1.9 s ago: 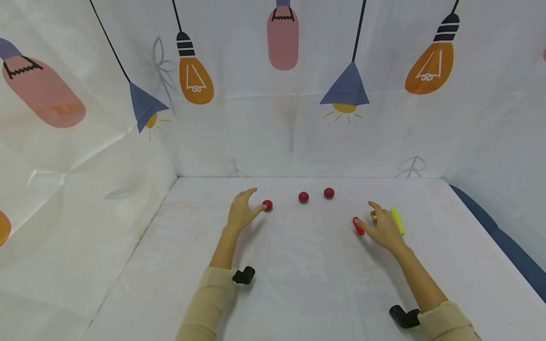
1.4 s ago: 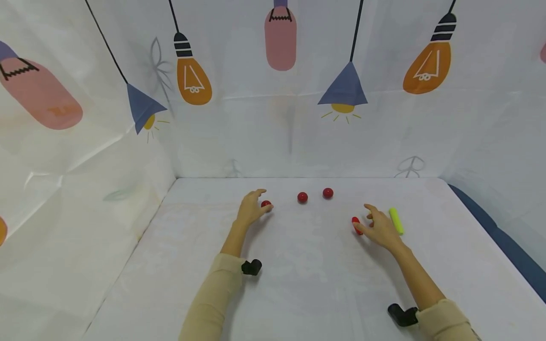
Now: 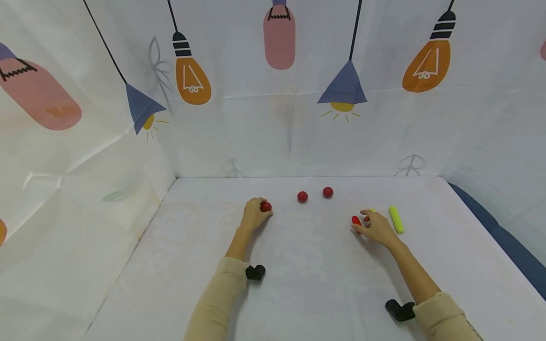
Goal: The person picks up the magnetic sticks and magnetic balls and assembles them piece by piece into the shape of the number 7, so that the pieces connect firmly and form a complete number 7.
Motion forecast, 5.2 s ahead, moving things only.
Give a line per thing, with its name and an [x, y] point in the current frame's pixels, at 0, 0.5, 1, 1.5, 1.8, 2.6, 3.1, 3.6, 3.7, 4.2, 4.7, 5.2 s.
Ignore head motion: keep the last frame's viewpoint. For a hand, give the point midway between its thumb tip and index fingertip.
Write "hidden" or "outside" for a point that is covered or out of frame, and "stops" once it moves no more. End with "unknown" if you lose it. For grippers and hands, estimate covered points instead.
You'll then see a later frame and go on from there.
red magnetic ball: [266, 207] [270, 211] [276, 215] [278, 217] [279, 217] [287, 221] stops
red magnetic stick: [357, 224] [357, 224] [358, 224] [357, 224] [356, 223] [356, 223] [354, 223] [348, 220] [346, 220] [337, 219] [331, 219] [325, 218]
left hand: [270, 208] [273, 213] [277, 216] [280, 218] [281, 219] [289, 223] [292, 224] stops
right hand: [360, 223] [360, 225] [361, 227] [362, 228] [361, 228] [361, 228] [359, 228] [351, 224] [349, 224] [341, 223] [334, 222] [328, 221]

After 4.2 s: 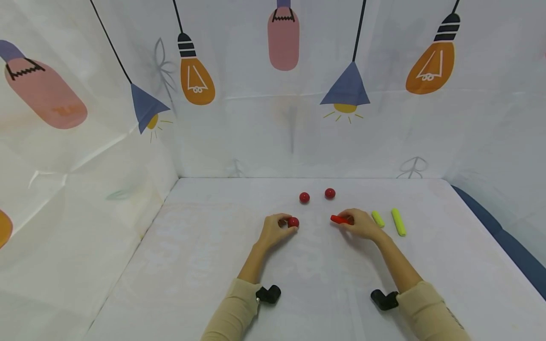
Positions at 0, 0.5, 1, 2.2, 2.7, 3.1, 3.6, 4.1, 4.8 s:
red magnetic stick: [340, 220] [333, 220] [328, 219] [316, 220] [313, 220] [310, 220] stops
right hand: [343, 224] [337, 223] [330, 222] [317, 224] [314, 225] [312, 225] stops

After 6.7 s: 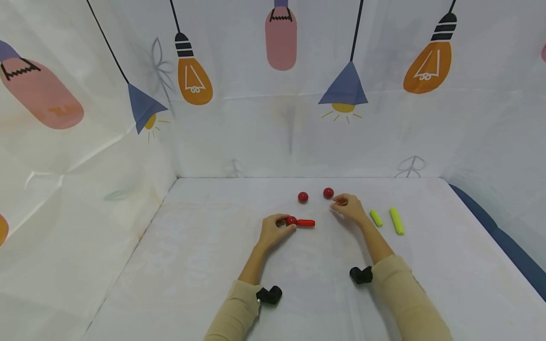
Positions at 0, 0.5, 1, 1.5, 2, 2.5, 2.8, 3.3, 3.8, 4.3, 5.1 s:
red magnetic ball: [328, 193] [328, 193] [328, 193] [328, 193] [329, 194] [331, 197] [332, 199] [332, 204] [330, 210] [327, 216] [324, 221]
right hand: [335, 205] [336, 195] [331, 193] [330, 194] [331, 195] [332, 197] [333, 199] [333, 205] [331, 211] [328, 219] [324, 224]

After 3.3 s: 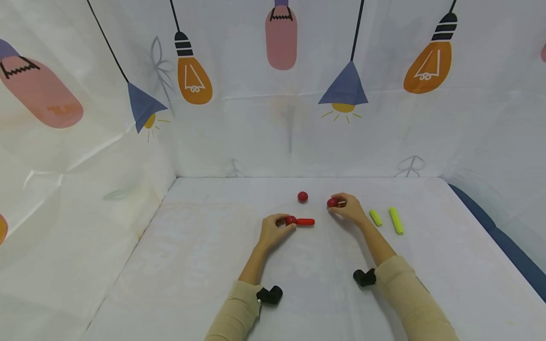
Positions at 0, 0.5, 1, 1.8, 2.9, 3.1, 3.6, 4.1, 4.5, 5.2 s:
red magnetic ball: [332, 204] [330, 209] [327, 216] [324, 221] [320, 221] stops
right hand: [333, 205] [331, 210] [327, 218] [324, 223] [320, 223] [321, 224] [340, 222] [365, 215] [383, 211] [400, 216]

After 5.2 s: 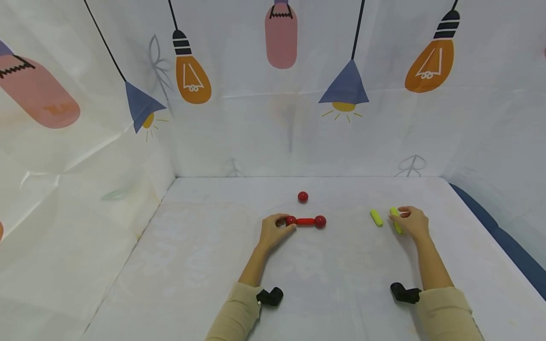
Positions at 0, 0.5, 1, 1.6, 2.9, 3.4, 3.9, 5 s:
long yellow-green magnetic stick: [396, 220] [396, 220] [396, 221] [395, 220] [372, 228] [363, 231] [353, 233] [337, 236]
right hand: [401, 216] [402, 220] [403, 221] [402, 219] [376, 226] [367, 229] [357, 231] [339, 234]

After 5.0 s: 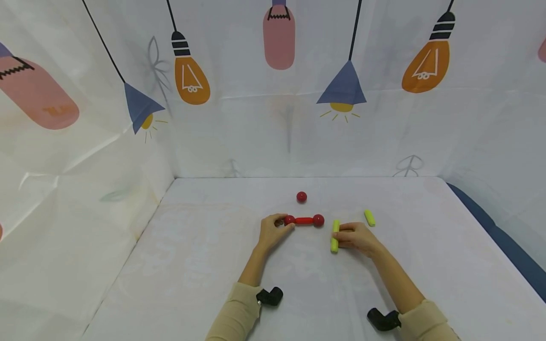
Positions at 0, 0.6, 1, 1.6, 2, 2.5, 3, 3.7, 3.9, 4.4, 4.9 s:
long yellow-green magnetic stick: [335, 236] [328, 240] [323, 241] [318, 241] stops
right hand: [338, 234] [331, 238] [324, 239] [319, 238] stops

